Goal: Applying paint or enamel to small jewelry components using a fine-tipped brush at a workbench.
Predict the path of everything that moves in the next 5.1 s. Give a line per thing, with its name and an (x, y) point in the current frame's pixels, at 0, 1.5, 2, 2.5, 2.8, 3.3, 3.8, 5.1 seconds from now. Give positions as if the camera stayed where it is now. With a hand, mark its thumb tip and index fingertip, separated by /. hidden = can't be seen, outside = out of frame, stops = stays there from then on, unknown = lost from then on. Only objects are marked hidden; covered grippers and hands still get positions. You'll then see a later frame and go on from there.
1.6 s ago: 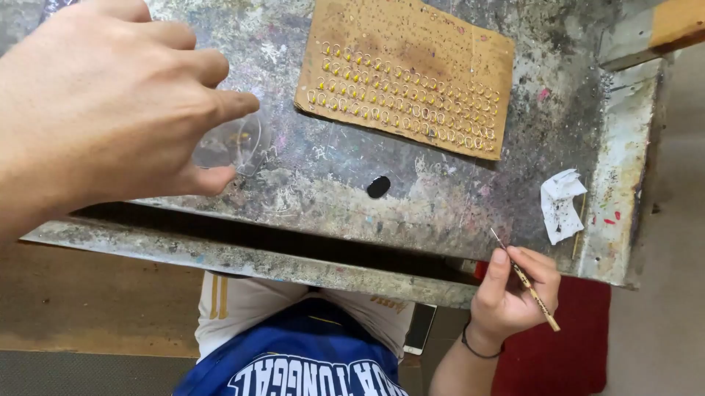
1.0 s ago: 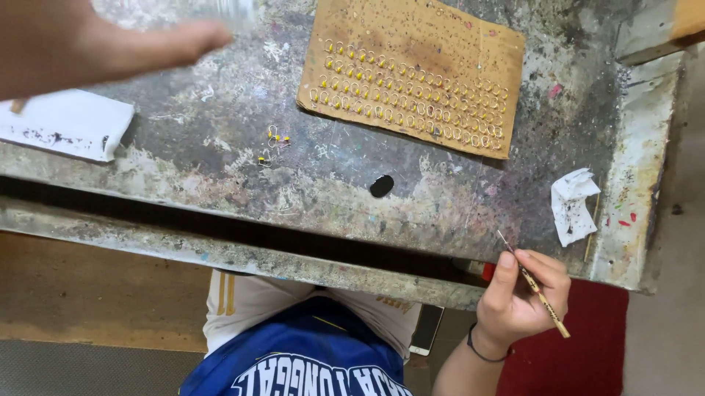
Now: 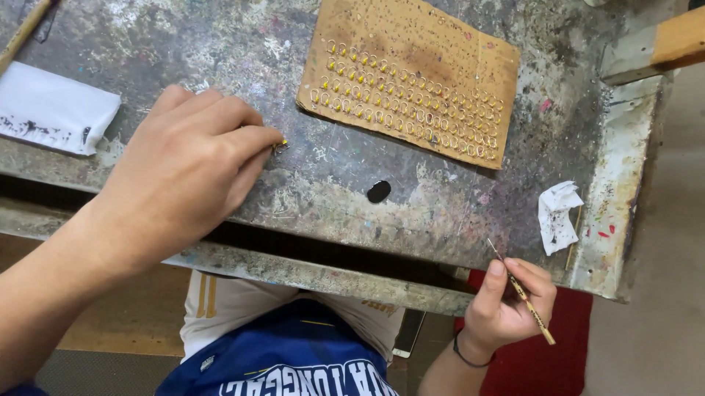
fine-tipped paint brush: (524, 297) (522, 295) (524, 296) (536, 308) (476, 257) (451, 223) (449, 223) (402, 296)
gold earring with yellow bead: (284, 142) hidden (299, 168) stops
left hand: (270, 149)/(274, 139) (267, 154)/(282, 134) (290, 173)/(298, 160) (294, 158)/(287, 159) (314, 250)/(323, 250) (330, 273)/(342, 275) (336, 261)/(334, 268) (340, 252)/(335, 259)
right hand: (502, 262)/(513, 266) (501, 260)/(511, 267) (504, 261)/(514, 266) (511, 269)/(518, 273) (445, 229)/(448, 229) (421, 200)/(421, 202) (419, 201)/(421, 202) (364, 272)/(379, 278)

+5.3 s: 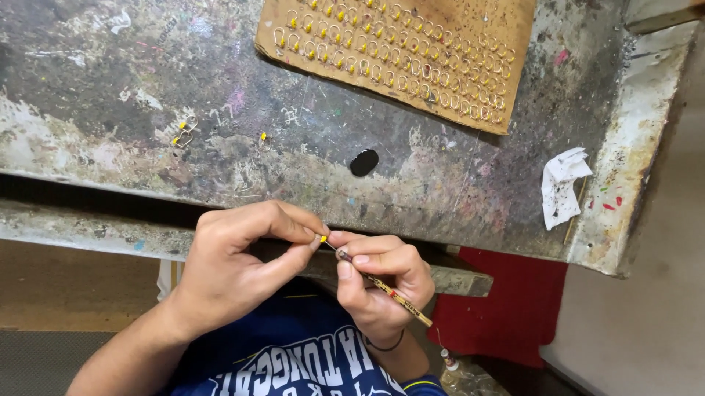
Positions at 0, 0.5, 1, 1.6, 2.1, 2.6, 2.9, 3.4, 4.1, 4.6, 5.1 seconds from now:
fine-tipped paint brush: (384, 288) (385, 288) (385, 288) (455, 265) (436, 205) (407, 295) (387, 285) (389, 280) (388, 280) (389, 280) (453, 218)
right hand: (341, 261)/(359, 265) (341, 260)/(359, 267) (340, 262)/(358, 267) (410, 230)/(419, 230) (399, 174)/(398, 177) (372, 274)/(383, 268) (341, 257)/(360, 264) (343, 254)/(362, 262) (342, 254)/(361, 261) (346, 254)/(364, 260) (412, 181)/(414, 187)

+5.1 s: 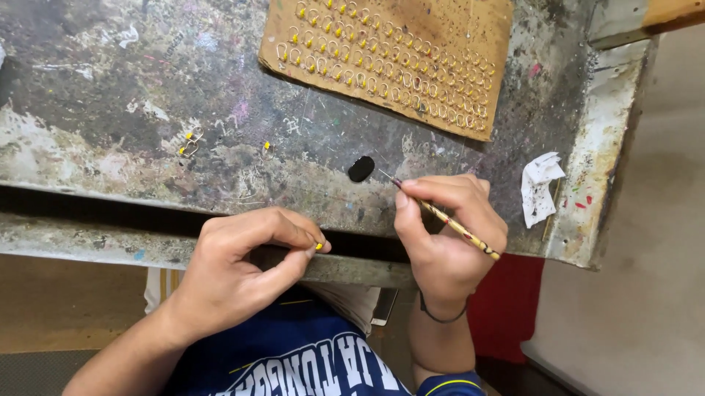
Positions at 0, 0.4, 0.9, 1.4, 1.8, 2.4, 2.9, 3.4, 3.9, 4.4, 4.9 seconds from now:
fine-tipped paint brush: (445, 219) (434, 205) (398, 289) (387, 281) (388, 280) (387, 281) (386, 280) (387, 281) (387, 282) (422, 297) (542, 230)
gold earring with yellow bead: (318, 246) (318, 247) (319, 247) (322, 246) (322, 246) (322, 245) (322, 245) (322, 247) (321, 248) (319, 250) (334, 271)
left hand: (308, 247)/(310, 253) (308, 246)/(308, 254) (307, 247)/(304, 254) (311, 246)/(308, 253) (313, 246)/(307, 252) (313, 245)/(307, 253) (313, 247)/(307, 253) (314, 248)/(308, 254) (312, 248)/(307, 254) (308, 248)/(307, 257) (319, 269)/(328, 271)
right hand: (406, 186)/(409, 191) (395, 179)/(397, 183) (359, 267)/(380, 270) (344, 261)/(362, 267) (345, 261)/(363, 265) (343, 259)/(363, 265) (346, 262)/(363, 265) (345, 263)/(362, 266) (346, 263)/(363, 266) (386, 274)/(410, 273) (533, 202)/(542, 211)

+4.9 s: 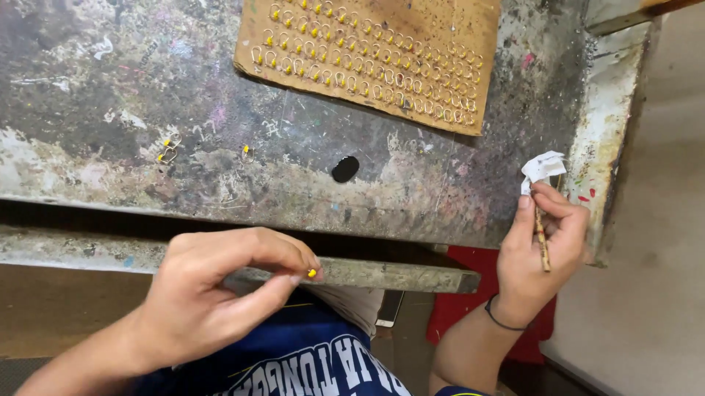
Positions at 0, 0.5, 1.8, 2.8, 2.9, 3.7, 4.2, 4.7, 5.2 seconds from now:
fine-tipped paint brush: (540, 225) (500, 287) (515, 289) (424, 217) (422, 214) (448, 275) (369, 296) (367, 292) (366, 290)
gold earring with yellow bead: (312, 273) (459, 27) hidden hidden hidden hidden hidden hidden hidden
left hand: (296, 271)/(306, 273) (446, 5)/(440, 27) unknown
right hand: (530, 197)/(540, 205) (481, 253)/(489, 253) (493, 258)/(501, 258) (391, 193)/(393, 196) (389, 191)/(391, 194) (402, 240)/(413, 241) (332, 273)/(353, 279) (328, 270)/(348, 277) (328, 269)/(348, 275)

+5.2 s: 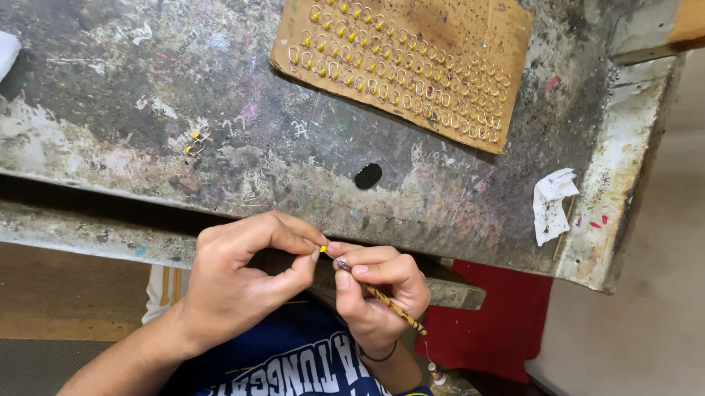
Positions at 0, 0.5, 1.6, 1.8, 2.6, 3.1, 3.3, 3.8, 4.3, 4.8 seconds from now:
fine-tipped paint brush: (378, 294) (377, 294) (440, 227) (437, 223) (393, 301) (387, 291) stops
right hand: (341, 270)/(360, 277) (339, 271)/(359, 278) (406, 196)/(408, 198) (401, 193)/(403, 193) (350, 273)/(371, 279) (343, 268)/(362, 275) stops

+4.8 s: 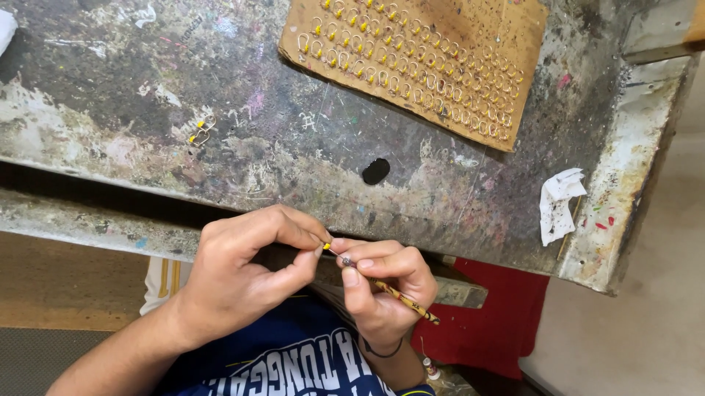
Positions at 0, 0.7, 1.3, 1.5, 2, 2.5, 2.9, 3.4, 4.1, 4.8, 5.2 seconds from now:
fine-tipped paint brush: (390, 290) (389, 291) (393, 295) (455, 272) (447, 218) (457, 226) (396, 294) (389, 289) (389, 288) (388, 289) (400, 290)
right hand: (348, 265)/(366, 271) (346, 266)/(363, 271) (355, 269)/(372, 274) (408, 243)/(417, 241) (414, 189)/(419, 190) (424, 202)/(431, 204) (354, 269)/(374, 274) (347, 266)/(365, 272) (345, 266)/(363, 270) (346, 266)/(363, 270) (361, 267)/(377, 271)

